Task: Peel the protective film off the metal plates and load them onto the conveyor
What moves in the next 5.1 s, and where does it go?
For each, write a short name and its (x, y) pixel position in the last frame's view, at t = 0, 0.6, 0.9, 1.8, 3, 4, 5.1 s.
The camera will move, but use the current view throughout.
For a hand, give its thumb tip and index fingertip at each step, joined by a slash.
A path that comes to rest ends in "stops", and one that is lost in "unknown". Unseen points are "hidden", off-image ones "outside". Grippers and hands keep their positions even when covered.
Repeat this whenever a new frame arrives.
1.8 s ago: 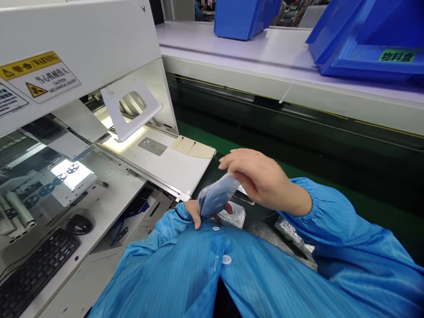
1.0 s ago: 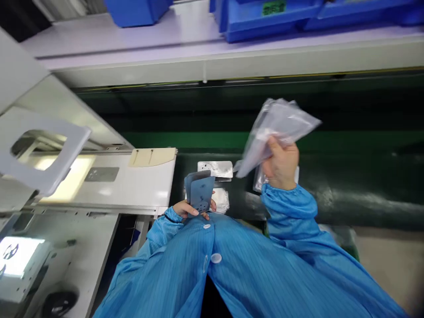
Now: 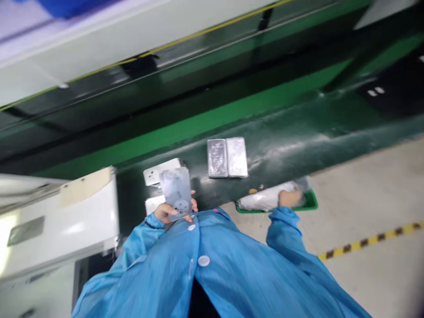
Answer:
silver metal phone back plate: (176, 193) (120, 237) (56, 254) (51, 233) (32, 232) (5, 244) (5, 244)
silver metal phone back plate: hidden hidden hidden (65, 289) (59, 288) (89, 240) (157, 172)
left hand: (176, 214)/(193, 194) (134, 222)/(161, 214) (83, 255)/(102, 220) (52, 288)/(68, 267) (55, 288)/(62, 267) (85, 243)/(92, 229) (152, 227)/(150, 220)

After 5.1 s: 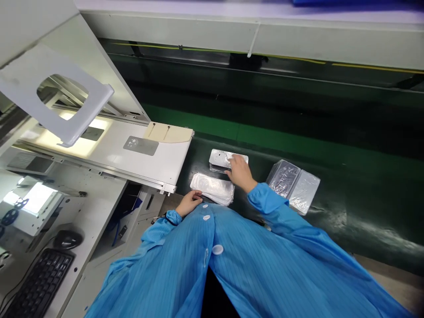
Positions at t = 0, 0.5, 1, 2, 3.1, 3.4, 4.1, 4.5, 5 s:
silver metal phone back plate: (228, 160) (228, 161) (228, 161) (228, 160) (174, 155) (163, 155) (159, 151) (158, 150) (156, 148)
clear plastic film sleeve: (212, 187) (209, 188) (206, 184) (192, 187) (178, 198) (167, 200) (162, 198) stops
silver metal phone back plate: (212, 187) (209, 188) (206, 184) (190, 189) (177, 199) (165, 201) (161, 198) stops
left hand: (203, 200)/(202, 193) (199, 204)/(199, 198) (195, 194)/(191, 185) (171, 190)/(185, 187) (158, 201)/(176, 197) (148, 204)/(166, 203) (145, 203)/(164, 199) (144, 202)/(160, 201) (145, 201)/(160, 202)
right hand: (226, 175)/(226, 164) (214, 196)/(214, 180) (218, 190)/(216, 184) (233, 171)/(227, 164) (188, 158)/(182, 155) (173, 163)/(168, 159) (156, 173)/(158, 158) unknown

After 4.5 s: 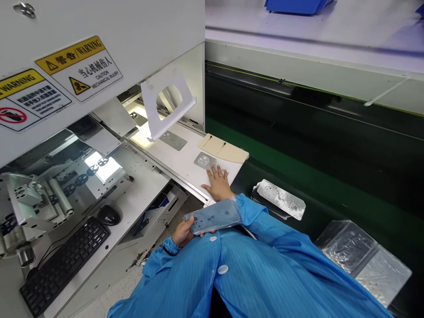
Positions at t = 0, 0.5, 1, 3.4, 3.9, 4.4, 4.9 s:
silver metal phone back plate: (209, 163) (208, 161) (207, 160) (184, 148) stops
clear plastic film sleeve: (213, 217) (214, 216) (214, 216) outside outside outside hidden
silver metal phone back plate: (212, 217) (212, 216) (213, 216) (302, 259) (292, 250) (282, 241) (272, 232)
left hand: (193, 215)/(204, 219) (194, 214)/(204, 219) (194, 214)/(203, 219) (296, 279)/(308, 270) unknown

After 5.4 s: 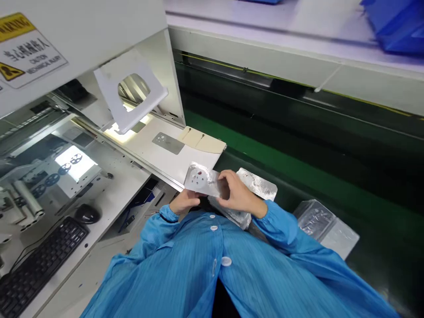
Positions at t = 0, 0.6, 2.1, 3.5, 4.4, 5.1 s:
silver metal phone back plate: (204, 182) (197, 182) (187, 155) hidden (185, 152) (183, 151)
silver metal phone back plate: (201, 180) (194, 191) (174, 198) stops
left hand: (198, 199)/(204, 182) (191, 184)/(194, 177) (173, 192)/(177, 187) stops
right hand: (220, 196)/(218, 180) (208, 181)/(211, 183) (182, 177)/(186, 163) unknown

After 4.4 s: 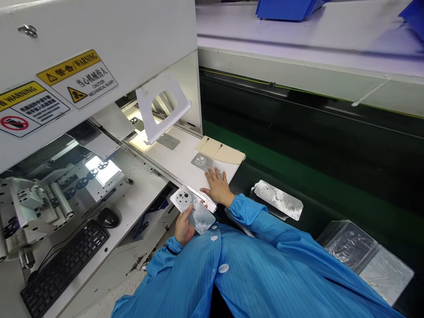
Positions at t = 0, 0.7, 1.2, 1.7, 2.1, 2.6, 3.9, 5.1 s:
silver metal phone back plate: (193, 209) (193, 210) (201, 202) (240, 205) (251, 207) (277, 197) stops
metal plates in clear sleeve: hidden hidden hidden hidden hidden (252, 223) (247, 216) (236, 229)
left hand: (192, 203)/(196, 198) (192, 204)/(195, 197) (196, 195)/(200, 192) (241, 207)/(239, 219) (234, 230)/(233, 223) (225, 233)/(225, 226) (232, 228)/(234, 218) (241, 256)/(247, 229)
right hand: (200, 186)/(205, 173) (200, 186)/(205, 173) (215, 201)/(215, 202) (244, 223)/(245, 208) (254, 222)/(257, 208) (284, 212)/(281, 198) (257, 227)/(260, 218) (276, 210)/(271, 199)

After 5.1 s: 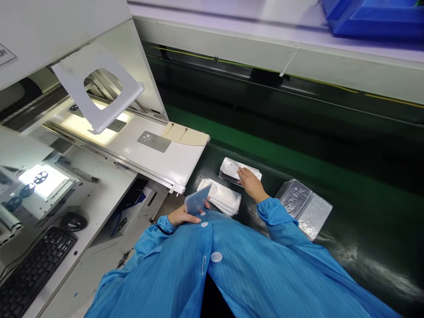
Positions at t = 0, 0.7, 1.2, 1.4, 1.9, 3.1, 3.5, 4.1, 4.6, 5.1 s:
silver metal phone back plate: (240, 171) (227, 165) (202, 173) (198, 173) (192, 160) (174, 152) (174, 149) (169, 147) (167, 147) (155, 148)
metal plates in clear sleeve: (197, 201) (196, 206) (183, 206) (179, 206) (177, 204) (174, 202) (174, 202) (173, 200) (172, 200) (175, 193)
left hand: (201, 221)/(210, 199) (195, 223)/(206, 206) (184, 224)/(195, 204) (181, 223)/(192, 203) (178, 219)/(190, 200) (176, 217)/(188, 198) (176, 218)/(188, 200) (175, 216)/(187, 197) (175, 215)/(184, 196) (179, 210)/(190, 191)
right hand: (239, 180)/(235, 172) (233, 166)/(234, 166) (209, 169)/(208, 169) (206, 169)/(205, 169) (200, 159)/(199, 159) (169, 173)/(174, 160) (168, 170)/(174, 157) (169, 167)/(171, 156) (169, 163)/(170, 158) (173, 178)/(177, 182)

